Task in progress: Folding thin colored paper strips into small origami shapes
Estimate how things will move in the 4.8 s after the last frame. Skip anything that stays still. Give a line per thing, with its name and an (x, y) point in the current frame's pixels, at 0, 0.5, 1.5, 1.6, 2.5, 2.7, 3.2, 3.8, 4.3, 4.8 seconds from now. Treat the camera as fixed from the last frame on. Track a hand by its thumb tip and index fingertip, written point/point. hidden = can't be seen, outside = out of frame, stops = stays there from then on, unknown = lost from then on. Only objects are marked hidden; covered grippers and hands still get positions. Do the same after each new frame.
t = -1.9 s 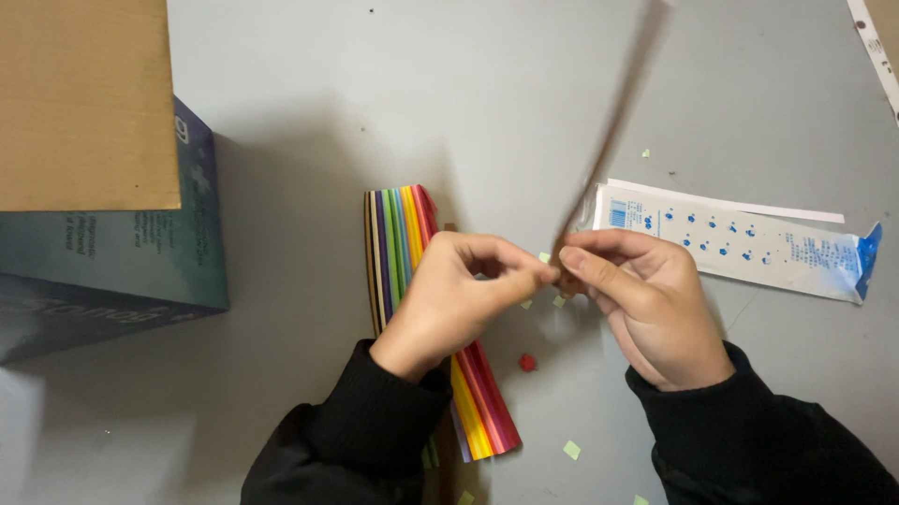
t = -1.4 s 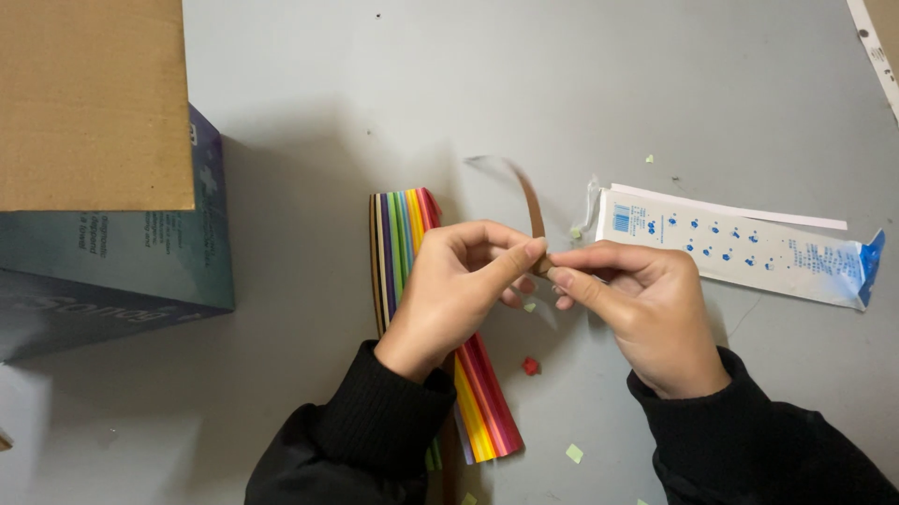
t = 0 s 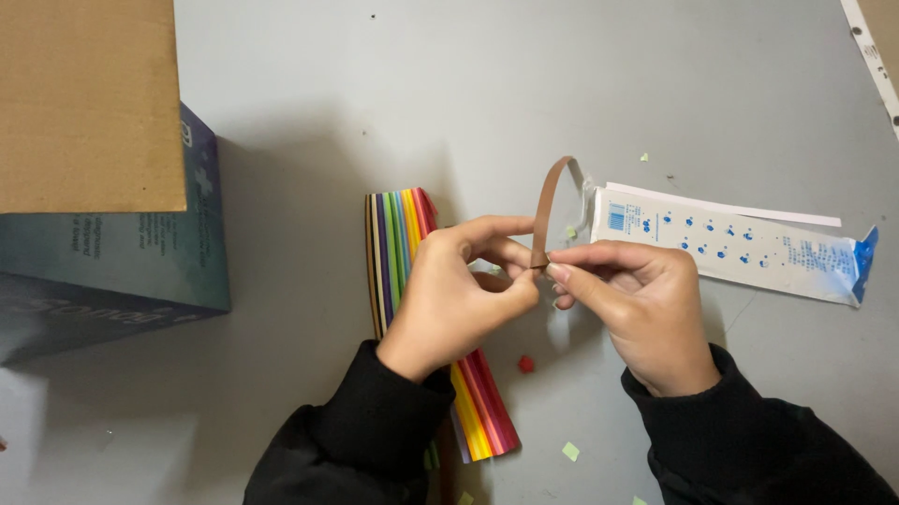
left hand: (527, 281)/(544, 229) (536, 241)/(535, 261) (533, 248)/(529, 273) (534, 246)/(530, 269) (548, 257)/(545, 271) (545, 254)/(541, 259) (541, 266)/(542, 218) (533, 278)/(544, 225) (530, 280)/(545, 233) (536, 241)/(544, 256)
right hand: (552, 270)/(550, 259) (552, 280)/(549, 270) (546, 290)/(539, 280) (547, 290)/(539, 277) (553, 276)/(556, 263) (547, 278)/(549, 263) (556, 270)/(554, 255) (552, 274)/(550, 260) (554, 274)/(550, 260) (550, 280)/(548, 269)

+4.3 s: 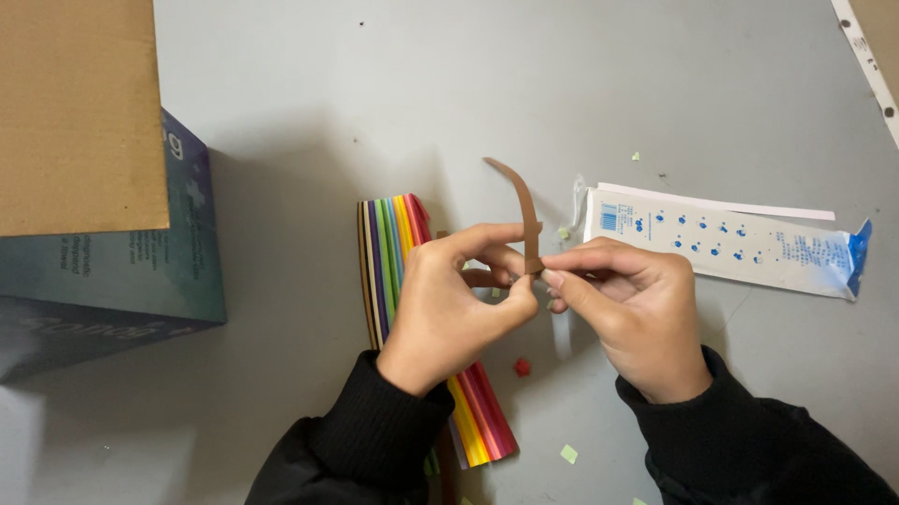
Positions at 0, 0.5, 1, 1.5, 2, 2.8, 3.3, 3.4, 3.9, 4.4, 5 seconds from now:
brown paper strip: (532, 248) (522, 231) (526, 236) (533, 239) (539, 239) (537, 257) (580, 315) (583, 317) (550, 253) (549, 254) (575, 303)
left hand: (521, 284)/(535, 237) (526, 245)/(534, 260) (540, 261)/(541, 273) (543, 269)/(552, 284) (546, 266)/(553, 285) (531, 281)/(554, 306) (546, 256)/(558, 245) (544, 261)/(556, 250) (544, 261)/(556, 252) (541, 254)/(549, 252) (553, 300)/(566, 312)
right hand: (546, 277)/(542, 263) (543, 283)/(540, 272) (548, 276)/(545, 266) (554, 285)/(549, 263) (554, 280)/(550, 263) (596, 288)/(559, 309) (552, 277)/(554, 248) (554, 276)/(557, 255) (556, 263)/(555, 261) (556, 266)/(558, 249) (568, 307)/(580, 293)

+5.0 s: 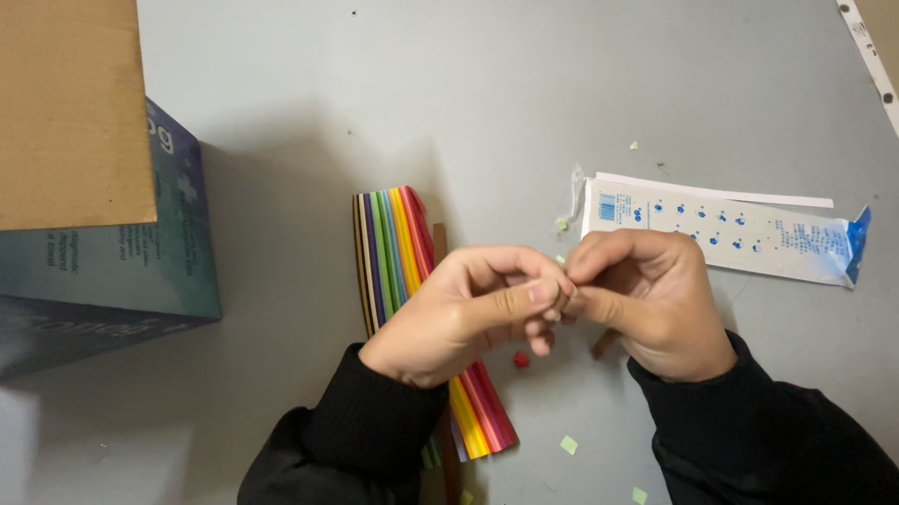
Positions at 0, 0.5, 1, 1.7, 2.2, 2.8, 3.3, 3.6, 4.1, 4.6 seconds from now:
brown paper strip: (573, 295) (561, 271) (541, 256) (556, 256) (555, 251) (585, 300) (546, 256) (556, 268) (557, 250) (558, 254)
left hand: (552, 292)/(565, 304) (550, 261)/(567, 267) (531, 236)/(545, 243) (542, 248)/(563, 259) (544, 253)/(551, 239) (557, 267)/(588, 242) (535, 242)/(546, 245) (542, 260)/(552, 252) (552, 255)/(560, 237) (551, 258)/(559, 248)
right hand: (566, 298)/(578, 284) (553, 266)/(579, 268) (561, 256)/(558, 250) (564, 258)/(579, 252) (565, 254)/(570, 240) (561, 263)/(583, 247) (564, 256)/(565, 236) (566, 264)/(573, 238) (573, 251)/(576, 223) (574, 250)/(583, 224)

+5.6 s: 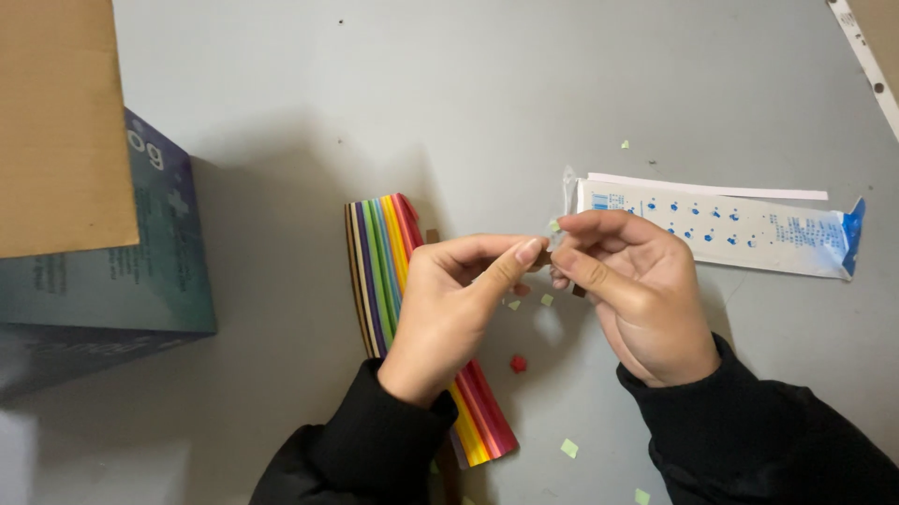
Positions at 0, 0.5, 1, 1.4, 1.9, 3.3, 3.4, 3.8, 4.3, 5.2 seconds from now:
left hand: (535, 249)/(549, 249) (533, 245)/(547, 245) (560, 274)/(572, 248) (542, 257)/(554, 246) (544, 267)/(565, 262) (564, 277)/(569, 246) (556, 267)/(561, 247) (550, 265)/(559, 251) (545, 265)/(566, 247) (540, 250)/(549, 249)
right hand: (562, 258)/(562, 227) (563, 261)/(564, 228) (565, 258)/(578, 225) (568, 258)/(571, 222) (567, 269)/(574, 232) (570, 256)/(578, 221) (571, 251)/(578, 221) (573, 253)/(580, 222) (570, 267)/(565, 228) (562, 254)/(566, 242)

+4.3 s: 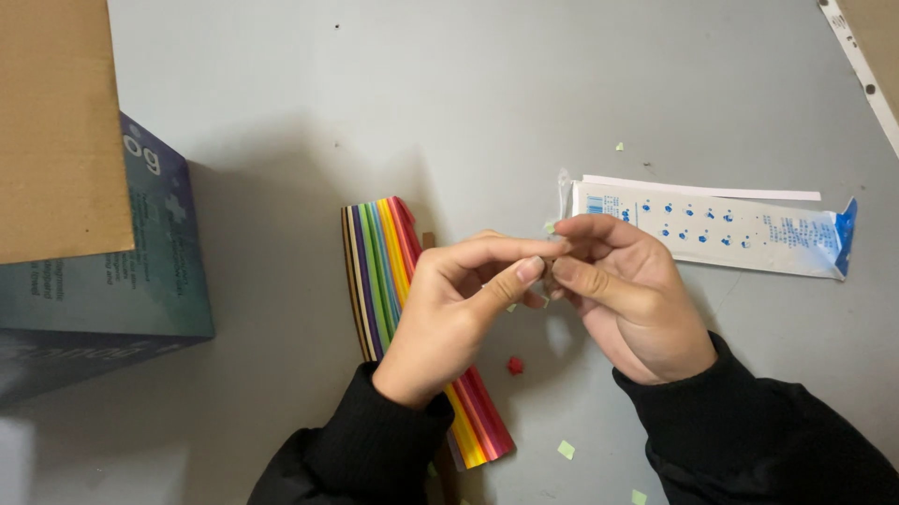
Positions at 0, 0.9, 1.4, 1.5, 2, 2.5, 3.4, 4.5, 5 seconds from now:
brown paper strip: (548, 269) (539, 262) (539, 266) (541, 272) (550, 258) (544, 251) (536, 259) (551, 269) (546, 271)
left hand: (538, 267)/(559, 249) (533, 253)/(543, 251) (527, 252)/(539, 259) (529, 260)/(547, 269) (553, 273)/(566, 234) (536, 260)/(545, 243) (524, 251)/(534, 261) (550, 285)/(537, 247) (537, 263)/(537, 255)
right hand: (563, 268)/(558, 231) (556, 256)/(559, 244) (560, 261)/(557, 250) (562, 264)/(553, 259) (561, 254)/(562, 253) (556, 249)/(552, 258) (541, 280)/(540, 235) (545, 286)/(559, 264) (543, 293)/(563, 271)

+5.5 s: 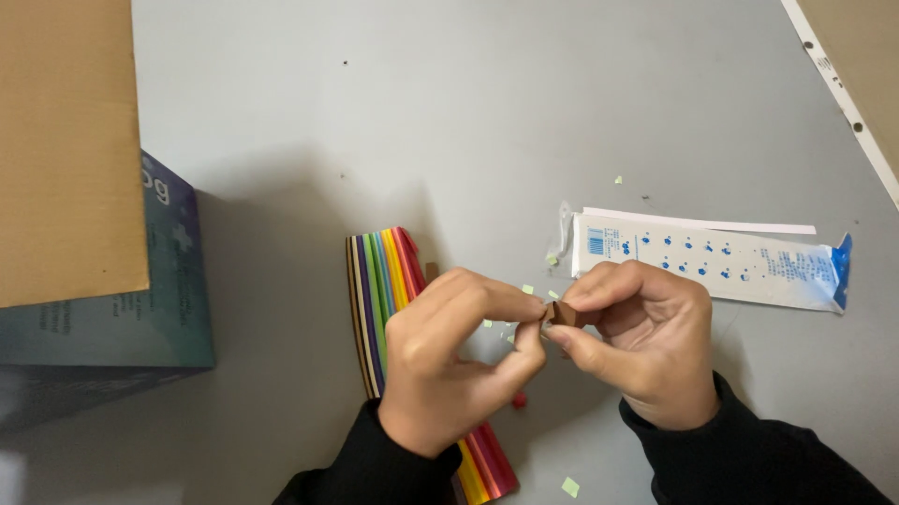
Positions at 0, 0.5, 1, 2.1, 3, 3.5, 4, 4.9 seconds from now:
brown paper strip: (559, 314) (554, 312) (557, 321) (558, 322) (558, 335) (554, 335) (554, 341) (557, 332)
left hand: (531, 308)/(534, 318) (522, 309)/(527, 320) (526, 314)/(532, 326) (528, 331)/(548, 321) (544, 343)/(544, 322) (536, 330)/(543, 326) stops
right hand: (552, 334)/(584, 319) (545, 335)/(577, 320) (551, 343)/(579, 325) (553, 341)/(578, 321) (549, 363)/(574, 334) (547, 360)/(572, 333) (545, 365)/(571, 335) (547, 354)/(575, 330)

